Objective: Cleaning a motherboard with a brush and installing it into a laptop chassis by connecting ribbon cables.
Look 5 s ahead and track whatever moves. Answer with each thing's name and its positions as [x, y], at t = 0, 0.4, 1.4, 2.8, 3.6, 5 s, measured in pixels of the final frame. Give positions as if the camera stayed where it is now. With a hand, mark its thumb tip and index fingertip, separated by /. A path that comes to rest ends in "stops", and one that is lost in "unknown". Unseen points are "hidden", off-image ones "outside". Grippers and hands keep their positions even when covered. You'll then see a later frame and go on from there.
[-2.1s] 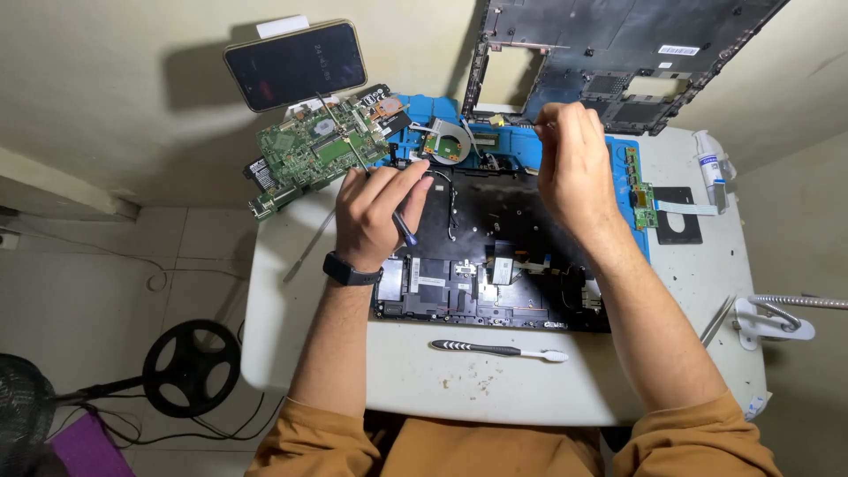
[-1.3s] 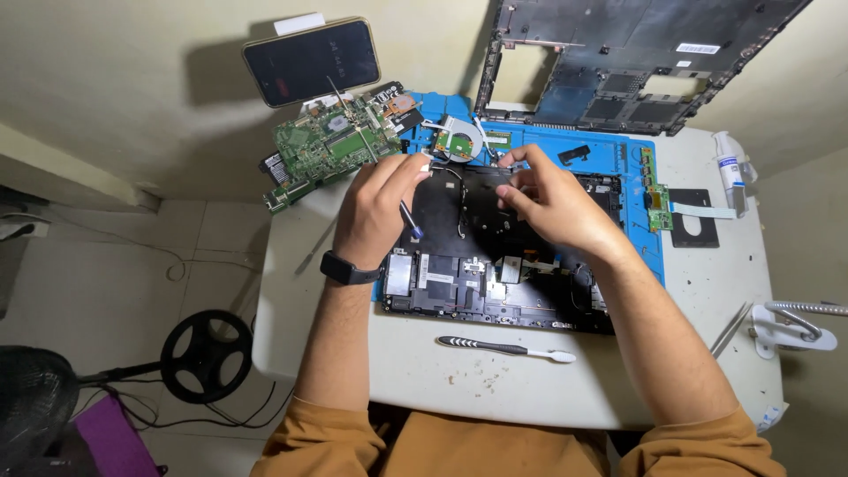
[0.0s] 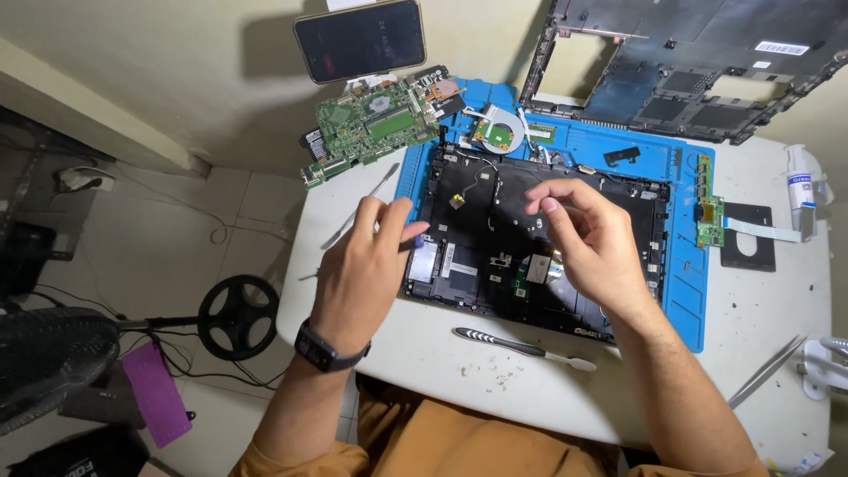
blue-handled screwdriver: [368, 254] [348, 227] [352, 210] [371, 185] [364, 197] [366, 212]
left hand: [428, 226]/[404, 215] [461, 204]/[435, 173] [455, 194]/[440, 169] [445, 165]/[447, 164] [425, 169]/[439, 160] [423, 185]/[433, 165]
right hand: [547, 201]/[525, 197] [527, 196]/[511, 190] [522, 184]/[505, 177] [505, 188]/[500, 167] [505, 187]/[500, 165] [453, 159]/[455, 159]

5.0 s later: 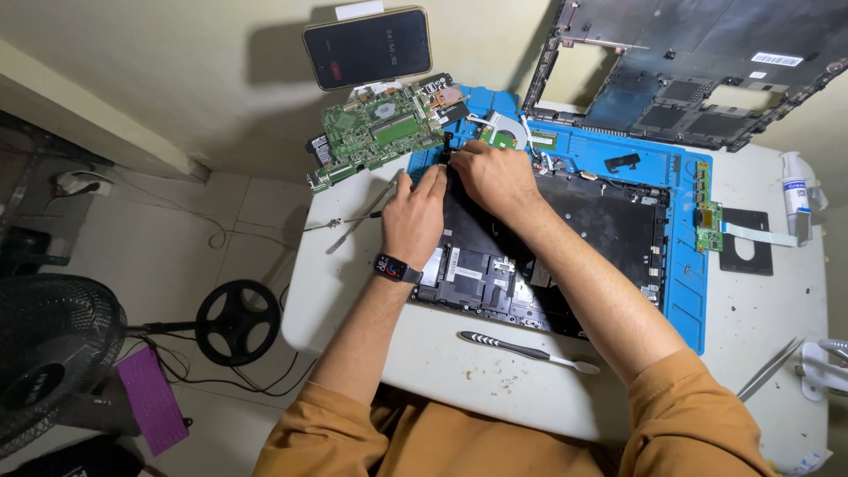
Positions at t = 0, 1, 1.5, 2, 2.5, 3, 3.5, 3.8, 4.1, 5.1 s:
blue-handled screwdriver: [374, 216] [382, 214] [385, 214] [389, 202] [389, 198] [390, 199] [391, 199] [389, 198] [389, 192] [398, 199]
thin black power jack cable: hidden [495, 170] [482, 163] [485, 164] [479, 161] [477, 161] [480, 162] [499, 172] stops
left hand: [429, 190]/[440, 170] [435, 196]/[456, 170] [438, 194]/[458, 169] [448, 189]/[461, 168] [449, 188]/[465, 162] [450, 185]/[463, 162] [450, 187]/[462, 163] [449, 187]/[465, 165] [451, 184]/[463, 168] [455, 182]/[478, 163]
right hand: [459, 164]/[460, 164] [516, 165]/[505, 164] [491, 166]/[484, 162] [491, 161]/[484, 158] [490, 163]/[480, 164] [494, 164]/[476, 171] [486, 167]/[484, 168] [502, 162]/[497, 162] [511, 162]/[501, 165] [512, 159]/[501, 164]

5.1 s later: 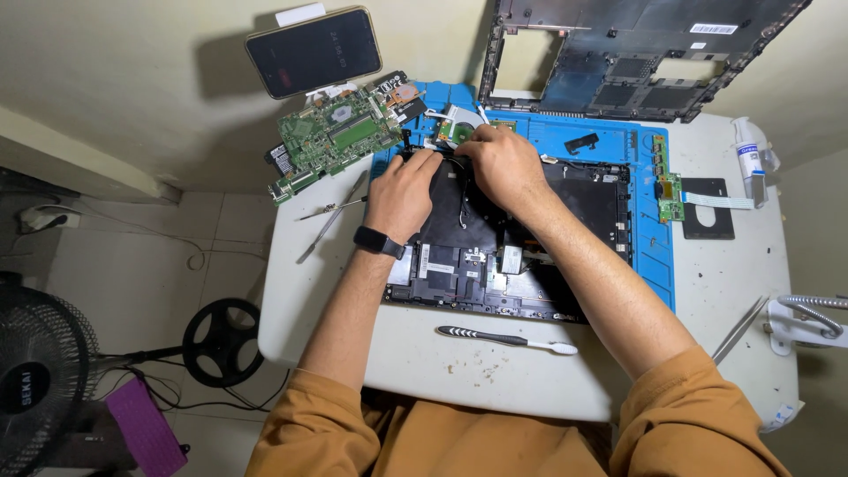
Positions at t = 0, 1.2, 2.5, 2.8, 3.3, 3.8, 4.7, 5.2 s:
blue-handled screwdriver: [362, 200] [366, 202] [367, 202] [370, 199] [373, 204] [371, 204] [367, 206] [378, 227]
left hand: [417, 178]/[438, 156] [432, 179]/[442, 160] [433, 178]/[458, 159] [438, 179]/[457, 163] [436, 178]/[455, 161] [434, 179]/[454, 163] [434, 181]/[454, 162] [447, 217]/[469, 206]
right hand: [471, 150]/[461, 156] [461, 157]/[462, 155] [485, 173]/[479, 169] [491, 182]/[484, 175] [481, 212]/[470, 202] [478, 234]/[474, 225] [466, 240]/[462, 231] [487, 254]/[482, 245]

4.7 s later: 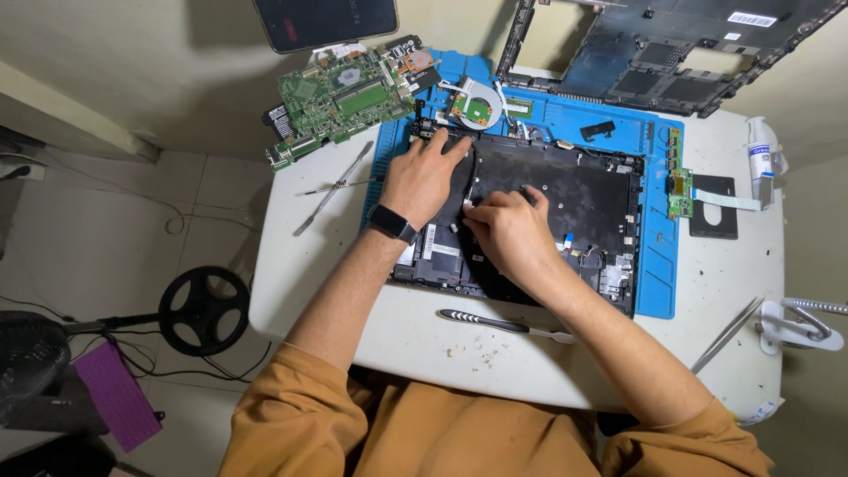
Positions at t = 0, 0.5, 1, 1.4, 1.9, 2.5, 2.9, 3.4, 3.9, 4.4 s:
blue-handled screwdriver: [371, 182] [383, 204] [443, 221] [518, 244] [461, 243] [374, 241] [368, 239] stops
left hand: [444, 160]/[466, 141] [456, 199]/[480, 189] [461, 268]/[531, 249] [520, 226]/[509, 214] [484, 233]/[480, 264] [396, 246]/[391, 244] [390, 243]/[385, 246] stops
right hand: [472, 224]/[469, 214] [495, 240]/[490, 230] [558, 272]/[560, 233] [532, 293]/[521, 300] [552, 254]/[560, 232] [517, 237]/[507, 257] [406, 90]/[422, 61] [364, 35]/[403, 52] [378, 24]/[402, 48] [379, 82]/[406, 58]

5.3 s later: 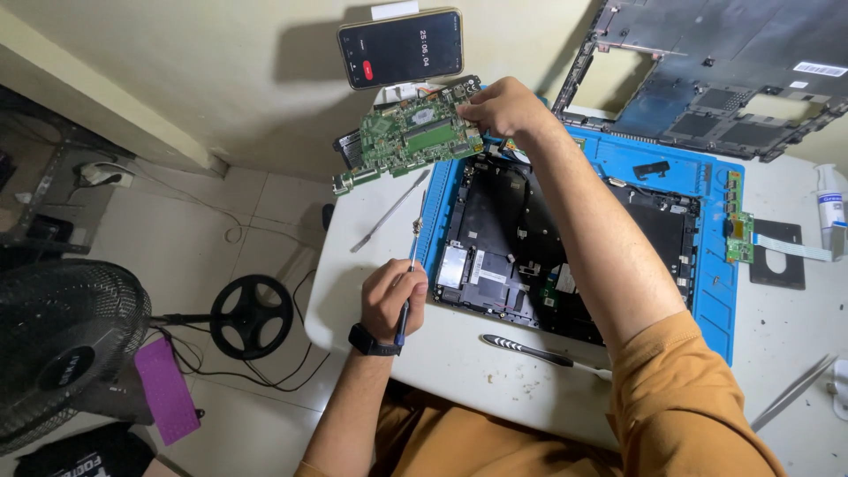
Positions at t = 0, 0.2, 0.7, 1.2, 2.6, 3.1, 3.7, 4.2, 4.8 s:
blue-handled screwdriver: [411, 272] [406, 276] [416, 342] [467, 227] [413, 240] stops
green motherboard: [413, 131] [424, 140] [559, 187] [628, 239] [701, 232] [658, 235] [628, 230] [609, 228] [630, 229]
black and white toothbrush: [546, 356] [546, 356] [546, 356] [546, 356] [546, 356] [545, 342] [567, 298] [569, 314] [555, 314]
left hand: [421, 284]/[423, 284] [413, 298]/[418, 295] [424, 353]/[423, 360] [483, 244]/[488, 249] [507, 321]/[510, 306] [541, 343]/[559, 335] [548, 305]/[602, 288] [564, 323]/[598, 311] [543, 322]/[575, 309]
right hand: [455, 111]/[461, 116] [468, 113]/[472, 118] [631, 178]/[631, 177] [708, 258]/[710, 240] [748, 260]/[736, 222] [702, 279]/[692, 249] [699, 278]/[661, 253] [676, 292]/[649, 269] [700, 275]/[662, 248]

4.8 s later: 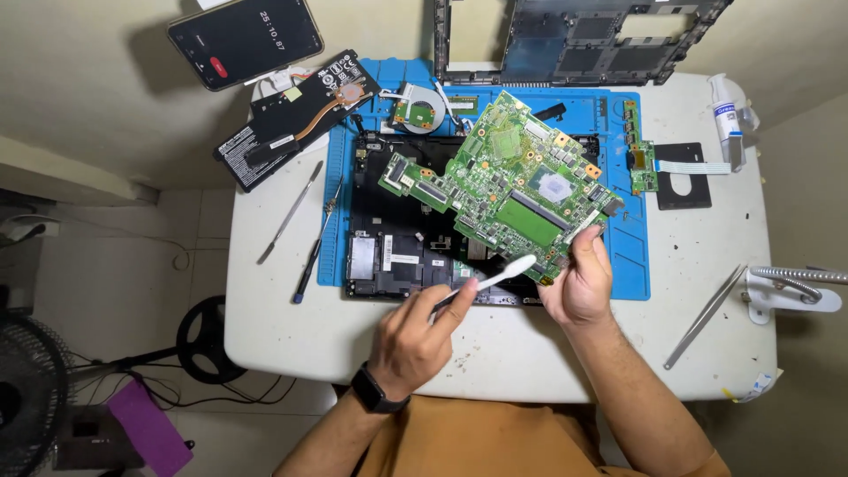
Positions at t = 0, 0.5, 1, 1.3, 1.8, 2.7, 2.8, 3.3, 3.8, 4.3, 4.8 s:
green motherboard: [521, 189] [519, 190] [517, 189] [521, 186] [514, 199] [482, 220] [488, 215] [507, 210] [522, 205] stops
black and white toothbrush: [468, 290] [433, 251] [462, 258] [473, 270] [426, 250] [431, 237] [438, 253] [383, 251] [367, 244] [353, 240] [354, 251]
left hand: [443, 305]/[471, 285] [411, 271]/[434, 246] [435, 279]/[464, 254] [448, 289]/[476, 268] [399, 275]/[425, 245] [410, 266]/[430, 235] [417, 280]/[440, 250] [369, 278]/[380, 249] [356, 269]/[370, 241] [347, 266]/[354, 237] [343, 275]/[355, 246]
right hand: [592, 224]/[554, 203] [585, 232]/[554, 222] [577, 235]/[550, 228] [587, 225]/[559, 216] [579, 237]/[554, 222] [555, 252]/[536, 240] [560, 249]/[542, 239] [578, 247]/[559, 237] [590, 247]/[572, 233] stops

